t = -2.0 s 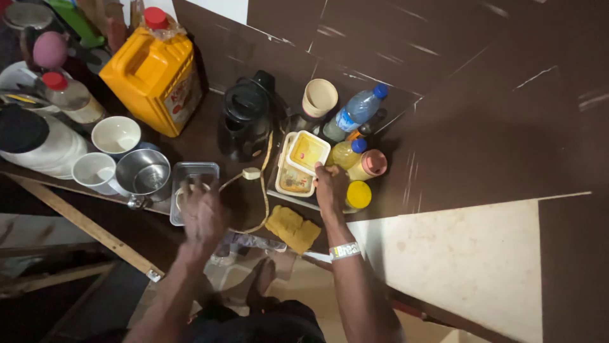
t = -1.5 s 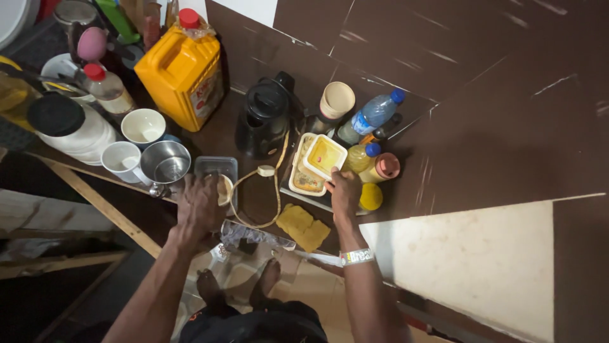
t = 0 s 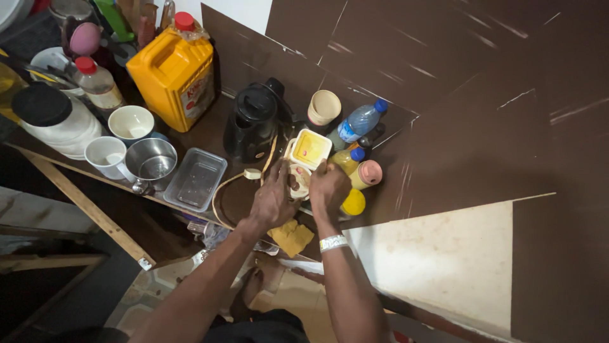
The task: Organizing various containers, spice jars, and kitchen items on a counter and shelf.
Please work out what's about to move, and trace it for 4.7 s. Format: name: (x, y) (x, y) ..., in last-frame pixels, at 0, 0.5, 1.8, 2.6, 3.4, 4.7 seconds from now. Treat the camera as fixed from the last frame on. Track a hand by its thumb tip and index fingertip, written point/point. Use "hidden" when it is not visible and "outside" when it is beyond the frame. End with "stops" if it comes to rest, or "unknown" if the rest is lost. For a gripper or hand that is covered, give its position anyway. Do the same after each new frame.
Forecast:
small round white tub: (298, 181) (298, 180) hidden hidden hidden (258, 182)
square white and yellow tub: (310, 149) (290, 150) stops
orange rectangular container with label: hidden hidden outside outside outside (196, 203)
left hand: (300, 200)/(283, 159) (301, 201)/(279, 157) outside outside outside (172, 202)/(168, 180)
right hand: (322, 160)/(322, 172) (319, 168)/(323, 176) outside outside outside (258, 196)/(256, 196)

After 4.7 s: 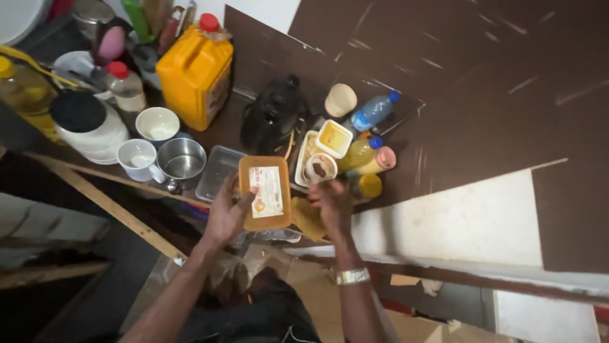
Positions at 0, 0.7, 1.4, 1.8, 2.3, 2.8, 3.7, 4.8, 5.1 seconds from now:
small round white tub: (320, 170) (324, 177) (344, 129) (345, 128) (345, 128) (353, 123) (377, 122) (350, 123) (350, 121)
square white and yellow tub: (334, 139) (334, 139) (334, 139) (334, 139) (333, 146) (341, 141) (362, 145) (338, 143) (338, 143)
orange rectangular container with label: (265, 192) (284, 191) (285, 189) (286, 186) (286, 188) (288, 182) (320, 156) (325, 165) (315, 168)
left hand: (256, 188)/(244, 171) (282, 185)/(272, 170) (283, 184)/(270, 169) (286, 180)/(268, 166) (285, 182)/(268, 168) (287, 180)/(276, 164) (313, 150)/(305, 146) (317, 164)/(313, 142) (321, 168)/(317, 140)
right hand: (322, 182)/(316, 183) (340, 175)/(341, 174) (355, 142)/(359, 143) (356, 153)/(352, 157) (344, 154)/(342, 156) (356, 153)/(351, 152) (383, 152)/(376, 155) (358, 151)/(360, 161) (359, 132)/(348, 142)

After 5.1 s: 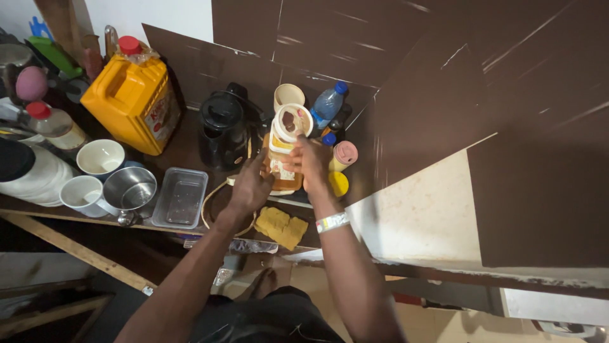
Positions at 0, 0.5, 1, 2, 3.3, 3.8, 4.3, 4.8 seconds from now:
small round white tub: (292, 124) (290, 168) (282, 172) (292, 192) (292, 192) hidden hidden hidden
clear rectangular plastic container: (180, 198) (180, 198) (180, 198) (171, 209) (26, 317) outside outside outside
left hand: (271, 176)/(263, 148) (258, 177)/(258, 150) (256, 188)/(254, 168) (176, 237)/(172, 227) (6, 304)/(20, 308) outside outside outside
right hand: (302, 134)/(295, 145) (309, 173)/(301, 179) (294, 178)/(289, 187) (196, 193)/(197, 172) (59, 254)/(60, 252) outside outside outside

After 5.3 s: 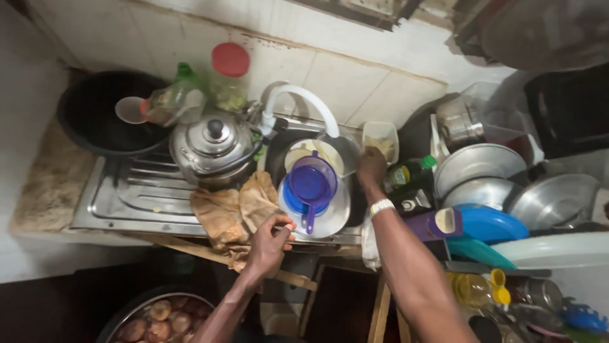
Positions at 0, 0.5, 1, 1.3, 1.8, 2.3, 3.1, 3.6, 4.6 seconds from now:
clear rectangular plastic container: (343, 155) (337, 143) stops
clear spice jar with orange-red lid: (172, 105) (172, 105) (172, 105) (172, 105) (161, 91) (155, 112) (233, 248) (340, 296) outside
left hand: (290, 225)/(292, 223) (262, 221)/(263, 216) (198, 239)/(180, 219) (178, 222)/(153, 203) (166, 191)/(149, 177) (148, 183)/(142, 174) (221, 252)/(212, 229) (354, 305)/(346, 286) outside
right hand: (364, 153)/(365, 147) (327, 189)/(332, 180) (201, 234)/(193, 197) (171, 199)/(164, 166) (163, 107)/(157, 58) (161, 131)/(163, 95) (227, 300)/(247, 240) outside/(375, 301) outside

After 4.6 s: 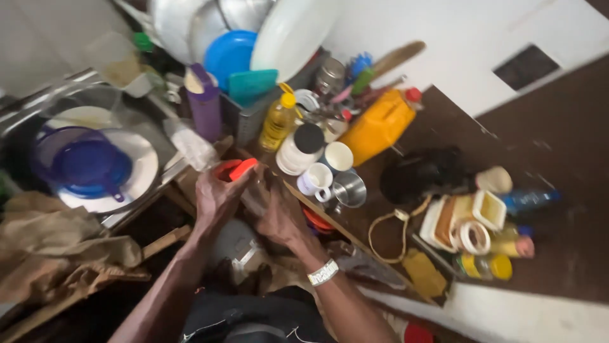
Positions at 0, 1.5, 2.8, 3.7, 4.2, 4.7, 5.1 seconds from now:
clear spice jar with orange-red lid: (252, 188) (423, 228) (429, 203) (441, 208) (437, 214) (430, 224) (408, 232)
left hand: (251, 169)/(239, 162) (399, 205)/(391, 195) (401, 231)/(384, 200) (414, 235)/(388, 200) (410, 240)/(381, 203) (400, 249)/(373, 210) (370, 247)/(357, 212)
right hand: (257, 211)/(264, 167) (400, 224)/(398, 200) (412, 198)/(414, 178) (425, 186)/(417, 175) (422, 186)/(412, 181) (413, 199)/(416, 196) (403, 206)/(411, 209)

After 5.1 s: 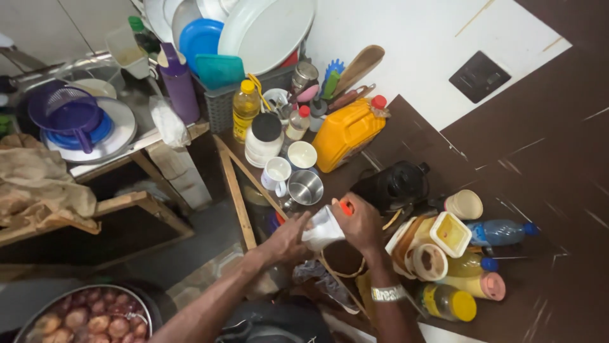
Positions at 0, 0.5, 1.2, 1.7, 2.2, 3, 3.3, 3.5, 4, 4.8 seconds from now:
clear spice jar with orange-red lid: (326, 225) (312, 236) (359, 280) outside outside outside outside outside (364, 320) (330, 166)
left hand: (310, 248)/(306, 211) (289, 263)/(297, 222) (339, 300)/(344, 252) outside outside outside outside outside (350, 328)/(370, 298) (296, 221)/(295, 187)
right hand: (332, 201)/(343, 207) (321, 217)/(330, 228) (348, 291)/(386, 259) outside outside outside outside outside (370, 320)/(391, 307) (325, 170)/(346, 158)

